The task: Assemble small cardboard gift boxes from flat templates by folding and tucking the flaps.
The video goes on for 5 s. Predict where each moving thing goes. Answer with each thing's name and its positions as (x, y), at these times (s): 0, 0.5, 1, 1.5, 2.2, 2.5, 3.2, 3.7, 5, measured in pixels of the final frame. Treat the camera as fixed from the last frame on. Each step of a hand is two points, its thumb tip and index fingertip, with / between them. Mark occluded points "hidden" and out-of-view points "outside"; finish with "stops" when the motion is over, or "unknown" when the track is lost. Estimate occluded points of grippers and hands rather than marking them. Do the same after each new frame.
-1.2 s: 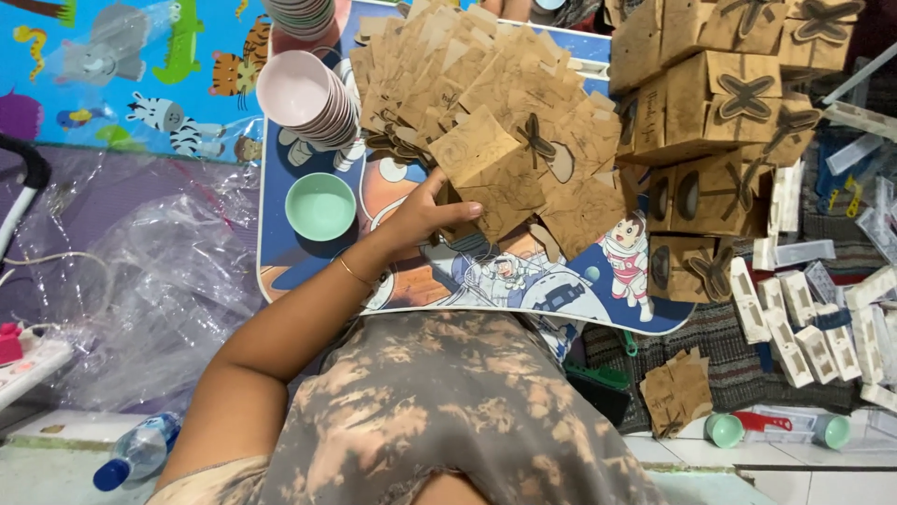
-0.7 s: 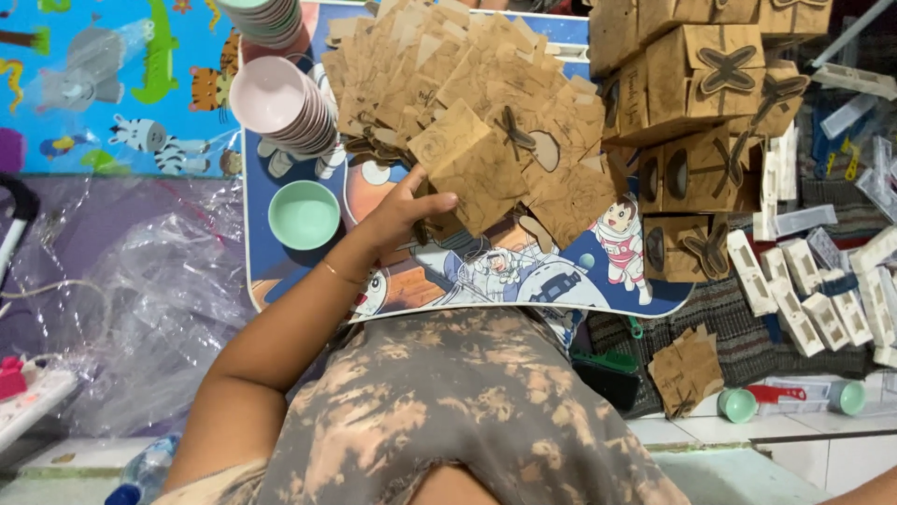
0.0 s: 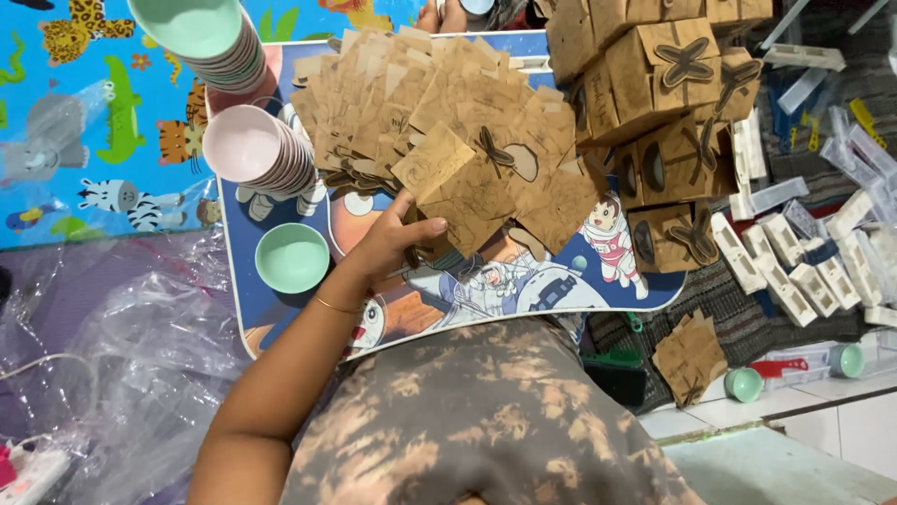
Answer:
brown cardboard gift box: (454, 191) (495, 204) (412, 225) (387, 221) (414, 251) (410, 247) (455, 216) (426, 237) (419, 226)
left hand: (447, 228)/(436, 182) (485, 245)/(474, 196) (401, 268)/(390, 220) (375, 243)/(358, 200) (354, 260)/(371, 211) (340, 240)/(364, 209) (375, 263)/(371, 207) (404, 316)/(370, 215) (357, 242)/(371, 250)

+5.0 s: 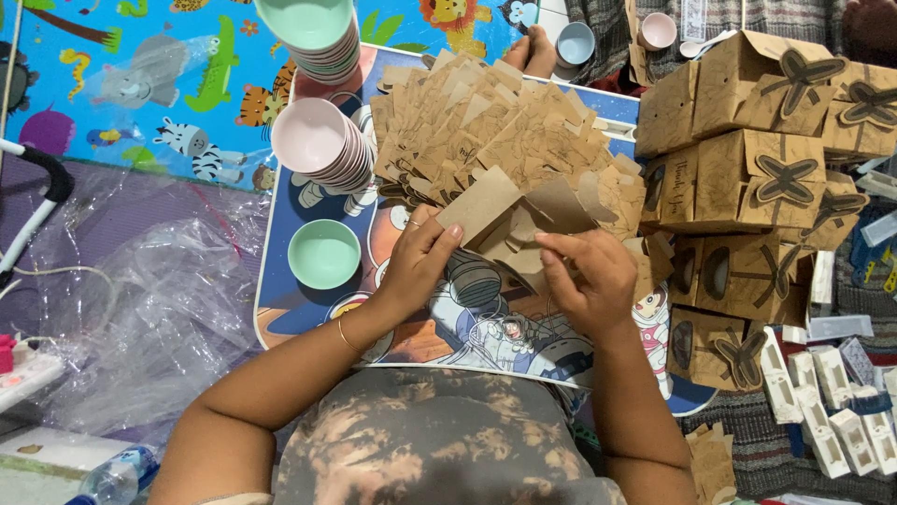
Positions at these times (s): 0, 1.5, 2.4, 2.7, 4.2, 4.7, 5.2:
brown cardboard gift box: (516, 231) (535, 225) (521, 220) (508, 241) (517, 282) (522, 265) (522, 263)
left hand: (454, 229)/(459, 241) (498, 299)/(452, 190) (470, 238)/(451, 241) (473, 244)/(441, 263) (495, 285)/(468, 288) (495, 269)/(477, 210) (474, 251)/(450, 192)
right hand: (540, 257)/(538, 245) (511, 262)/(508, 271) (499, 265)/(487, 263) (482, 282)/(483, 273) (528, 245)/(525, 231) (544, 237)/(548, 218) (585, 223)/(599, 191)

